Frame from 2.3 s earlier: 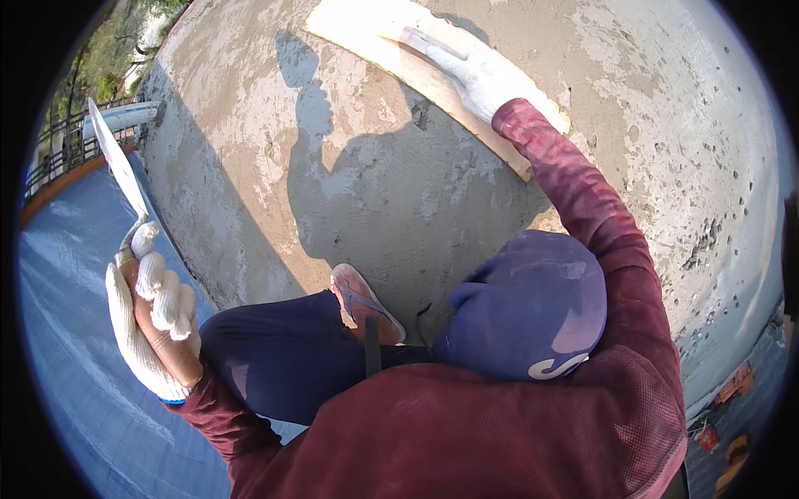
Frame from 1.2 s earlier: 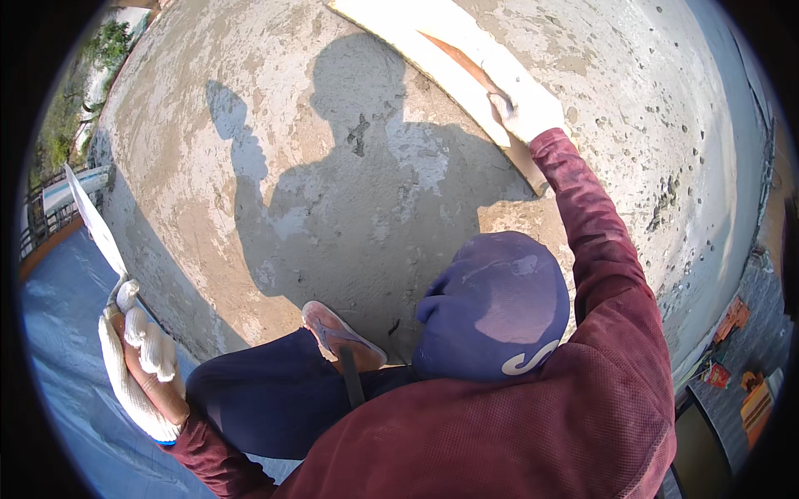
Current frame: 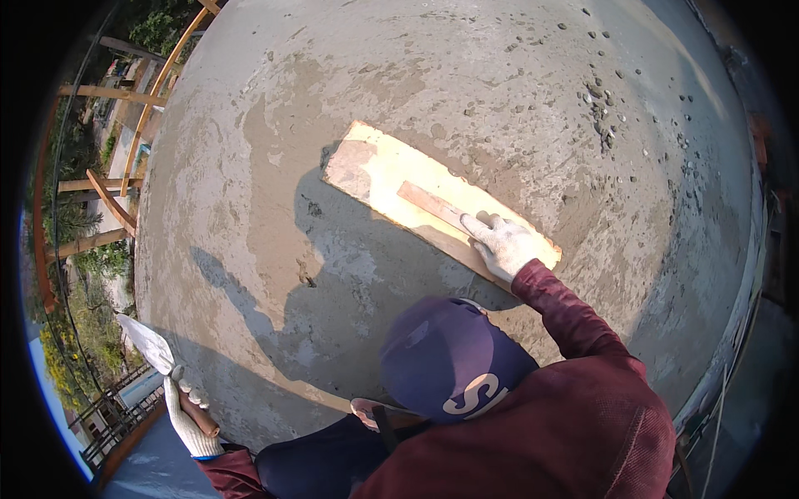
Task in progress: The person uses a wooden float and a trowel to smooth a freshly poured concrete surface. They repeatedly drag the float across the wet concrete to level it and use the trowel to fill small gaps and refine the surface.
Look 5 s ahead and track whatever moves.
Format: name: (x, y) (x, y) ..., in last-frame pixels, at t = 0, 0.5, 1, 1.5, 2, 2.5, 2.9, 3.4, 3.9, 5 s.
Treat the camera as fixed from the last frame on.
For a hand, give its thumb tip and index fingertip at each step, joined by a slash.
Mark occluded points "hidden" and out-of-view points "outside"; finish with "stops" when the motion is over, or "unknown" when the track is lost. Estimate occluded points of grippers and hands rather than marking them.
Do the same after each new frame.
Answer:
wooden float: (434, 207) (440, 91) (542, 86) (460, 103) (441, 146) (464, 225) (515, 189) (459, 97) (285, 202) (332, 315)
steel trowel with wooden handle: (167, 372) (146, 273) (150, 275) (138, 278) (194, 349) (191, 343) (159, 249) (175, 337) (187, 381) (186, 430)
left hand: (166, 390)/(177, 373) (147, 297)/(150, 280) (148, 295)/(160, 281) (136, 288)/(148, 269) (180, 361)/(199, 343) (184, 359)/(193, 339) (159, 265)/(169, 252) (178, 358)/(178, 337) (192, 407)/(198, 387) (191, 460)/(188, 432)
right hand: (478, 236)/(466, 212) (457, 100)/(456, 79) (548, 110)/(552, 86) (480, 123)/(472, 95) (469, 172)/(456, 145) (502, 271)/(490, 247) (547, 228)/(545, 203) (497, 134)/(490, 106) (300, 203)/(271, 207) (366, 296)/(339, 310)

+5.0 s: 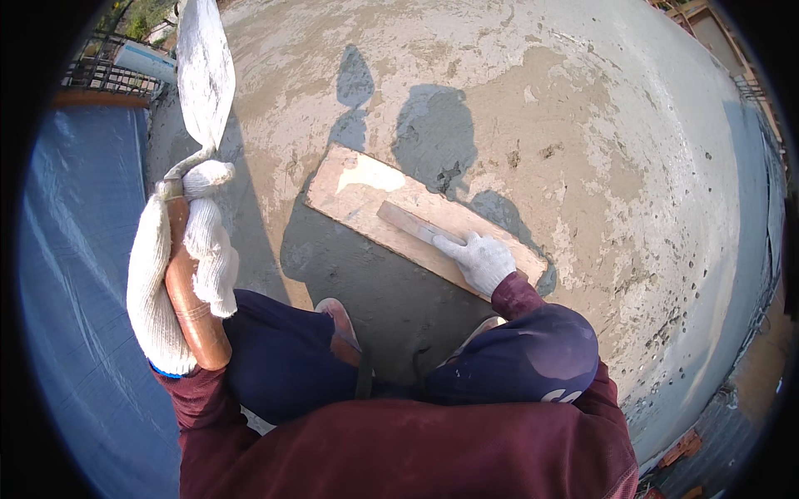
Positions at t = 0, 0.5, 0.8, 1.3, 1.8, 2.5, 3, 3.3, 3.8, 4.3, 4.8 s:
wooden float: (418, 225) (374, 158) (284, 121) (302, 152) (374, 54) (258, 299) (240, 267) (266, 326) (320, 130) (356, 147) (354, 149)
steel trowel with wooden handle: (197, 156) (224, 252) (258, 236) (266, 231) (265, 229) (225, 242) (216, 247) (225, 241) (157, 319) (250, 378) (240, 374)
left hand: (150, 205)/(192, 160) (196, 299)/(253, 260) (248, 272)/(291, 261) (249, 271)/(298, 253) (250, 270)/(301, 246) (217, 277)/(257, 268) (216, 296)/(256, 275) (229, 286)/(270, 281) (167, 340)/(178, 315) (251, 373)/(259, 376) (245, 376)/(253, 379)
right hand: (461, 246)/(432, 229) (417, 180)/(385, 154) (340, 128)/(317, 105) (355, 167)/(329, 138) (384, 87)/(378, 56) (277, 270)/(249, 268) (275, 260)/(255, 254) (282, 309)/(268, 312) (369, 148)/(349, 123) (402, 160)/(377, 136) (401, 161)/(376, 136)

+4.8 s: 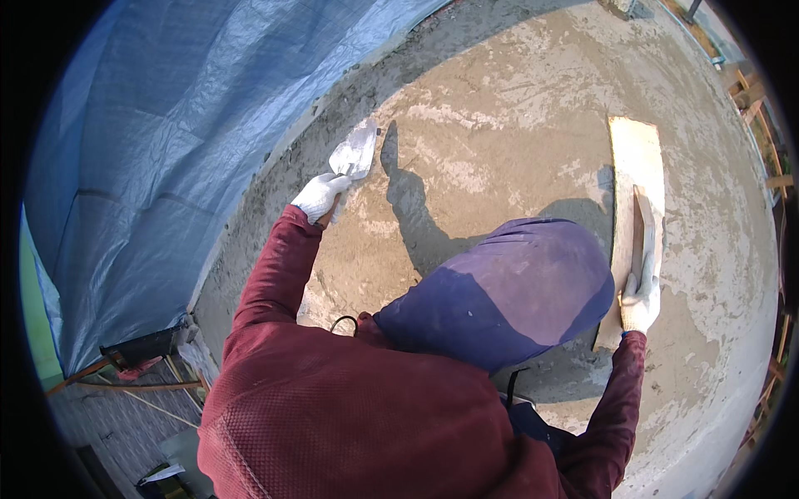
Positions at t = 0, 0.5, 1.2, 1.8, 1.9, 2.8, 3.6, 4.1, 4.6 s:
wooden float: (635, 231) (641, 231) (634, 230) (682, 255) (706, 254) (668, 241) (640, 264) (610, 484) (576, 462)
steel trowel with wooden handle: (345, 170) (350, 136) (336, 140) (507, 165) (460, 138) (678, 130) (701, 206) (681, 111) (763, 190)
left hand: (346, 177)/(346, 187) (352, 144)/(342, 150) (348, 150)/(337, 150) (482, 199)/(477, 183) (453, 170)/(451, 162) (656, 98)/(677, 136) (699, 197)/(694, 202) (688, 108)/(671, 112) (764, 195)/(759, 184)
right hand: (635, 278)/(653, 251) (637, 276)/(653, 251) (636, 277)/(653, 252) (669, 298)/(691, 284) (685, 293)/(708, 282) (655, 267)/(674, 258) (630, 289)/(636, 269) (608, 477)/(620, 483) (536, 472)/(552, 472)

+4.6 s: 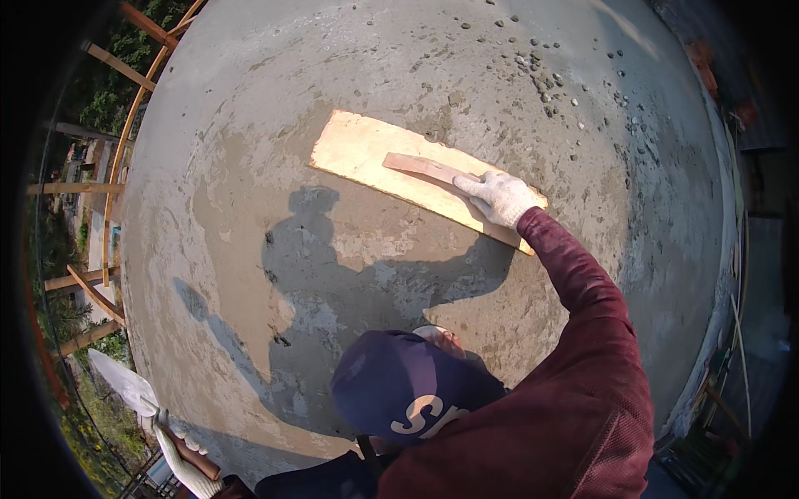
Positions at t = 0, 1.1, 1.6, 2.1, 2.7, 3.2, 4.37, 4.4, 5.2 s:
wooden float: (424, 172) (527, 96) (444, 47) (365, 87) (404, 103) (403, 88) (445, 54) (469, 59) (303, 145)
steel trowel with wooden handle: (155, 414) (198, 400) (259, 338) (288, 355) (195, 292) (260, 241) (243, 186) (262, 181) (201, 428)
left hand: (159, 425)/(154, 407) (198, 407)/(205, 393) (259, 364)/(275, 353) (288, 376)/(309, 361) (198, 317)/(215, 304) (309, 297)/(264, 262) (267, 195)/(260, 194) (262, 201)/(263, 205) (210, 452)/(211, 435)
right hand: (480, 198)/(462, 180) (542, 104)/(564, 84) (448, 28)/(417, 26) (397, 80)/(366, 83) (423, 110)/(395, 110) (378, 67)/(356, 71) (442, 69)/(410, 69) (452, 72)/(427, 68) (288, 141)/(288, 111)

